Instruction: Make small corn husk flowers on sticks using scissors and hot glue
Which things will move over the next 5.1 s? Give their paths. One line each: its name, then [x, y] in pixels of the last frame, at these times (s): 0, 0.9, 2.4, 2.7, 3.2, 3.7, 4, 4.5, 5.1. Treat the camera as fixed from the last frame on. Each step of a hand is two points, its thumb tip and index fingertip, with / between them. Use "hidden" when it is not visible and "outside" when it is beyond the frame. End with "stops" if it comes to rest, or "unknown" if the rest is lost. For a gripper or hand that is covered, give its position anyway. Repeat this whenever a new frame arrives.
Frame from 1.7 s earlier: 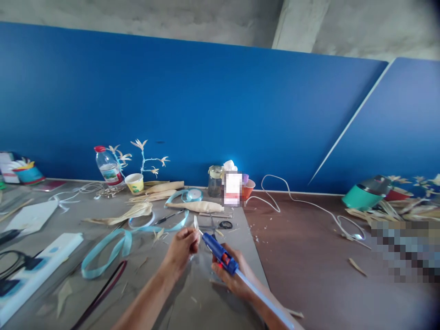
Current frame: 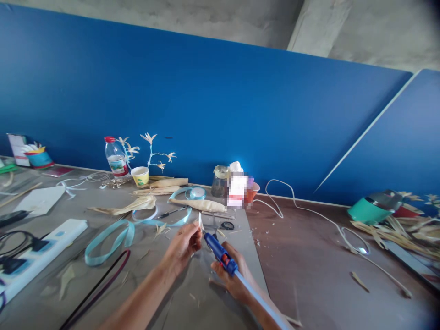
left hand: [200, 223]/[200, 231] [201, 225]/[199, 235] [198, 225]/[195, 230] [196, 223]/[193, 225] [198, 227]/[195, 225] [193, 224]/[192, 222] [198, 226]/[196, 225] [200, 226]/[200, 227] [201, 226]/[201, 228]

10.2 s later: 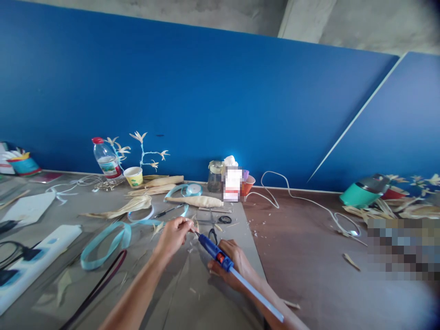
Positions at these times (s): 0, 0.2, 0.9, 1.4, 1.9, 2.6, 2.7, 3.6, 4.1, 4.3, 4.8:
blue hot glue gun: [216, 253] [216, 253] [231, 236] [245, 233] [249, 238] stops
left hand: [193, 221]/[195, 228] [191, 220]/[194, 226] [190, 219]/[192, 225] [193, 223]/[193, 229] [201, 228]/[202, 236] [198, 227]/[199, 235] [197, 228]/[198, 235] [199, 230]/[193, 242] [198, 230]/[196, 243] [198, 228]/[196, 241] [196, 222]/[199, 238]
right hand: [214, 262]/[224, 261] [214, 262]/[225, 261] [229, 243]/[231, 238] [248, 241]/[249, 237] [227, 235]/[223, 234] [200, 234]/[201, 235] [200, 235]/[202, 237] [200, 236]/[198, 237] [203, 237]/[200, 240] [203, 234]/[201, 239] [203, 228]/[200, 235]

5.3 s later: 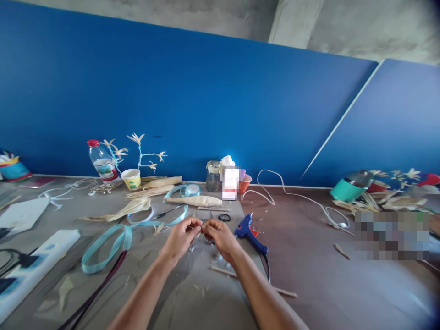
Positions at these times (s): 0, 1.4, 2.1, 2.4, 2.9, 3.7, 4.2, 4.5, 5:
corn husk petal: [201, 226] [203, 225] [203, 224] [201, 226] [201, 226] [218, 219] stops
corn husk flower on thin stick: [195, 222] [195, 222] [195, 222] [195, 222] [195, 222] [195, 222] [220, 225] [219, 225] [219, 221]
left hand: [202, 226]/[203, 226] [202, 228]/[202, 230] [201, 225]/[201, 226] [199, 224]/[199, 229] [195, 220]/[197, 225] [199, 232]/[192, 239] [196, 227]/[192, 232] [192, 227]/[192, 225] [195, 227]/[192, 227]
right hand: [202, 227]/[204, 232] [203, 230]/[199, 230] [203, 225]/[205, 228] [201, 226]/[203, 232] [204, 225]/[206, 229] [220, 215]/[221, 219] stops

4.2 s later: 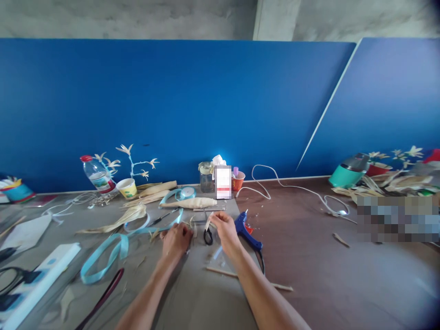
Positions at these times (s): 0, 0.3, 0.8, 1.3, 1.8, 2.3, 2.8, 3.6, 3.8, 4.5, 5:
corn husk flower on thin stick: [192, 227] [193, 227] [192, 224] [187, 223] [187, 218] [185, 216] [198, 222] [189, 216] [193, 218] [191, 219] [195, 220]
left hand: [190, 230]/[187, 235] [187, 230]/[188, 229] [189, 230]/[188, 230] [179, 231]/[179, 237] [182, 225]/[182, 221] [183, 225]/[185, 229] [197, 239]/[198, 242] [194, 228]/[191, 232] [197, 231]/[194, 232] [195, 228]/[193, 228] [198, 228]/[195, 232]

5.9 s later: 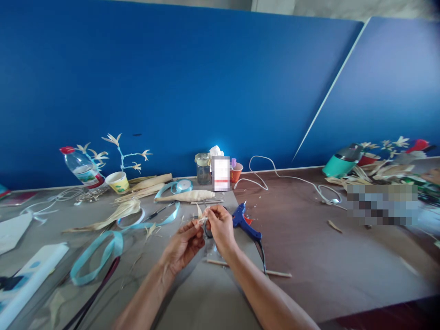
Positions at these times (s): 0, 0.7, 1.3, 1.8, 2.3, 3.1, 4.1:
corn husk petal: [204, 216] [204, 218] [199, 213] [199, 212] [199, 212] [198, 208] [173, 202]
corn husk flower on thin stick: [199, 215] [199, 215] [196, 215] [196, 214] [196, 214] [196, 211] [170, 204]
left hand: [201, 225]/[200, 227] [201, 225]/[198, 225] [197, 223]/[194, 222] [196, 222]/[194, 224] [198, 224]/[195, 227] [196, 223]/[196, 228] [177, 215]/[177, 212]
right hand: [207, 210]/[207, 213] [205, 210]/[206, 215] [199, 218]/[200, 218] [196, 220]/[198, 220] [196, 220]/[197, 223] [196, 219]/[197, 220] [216, 209]/[210, 208]

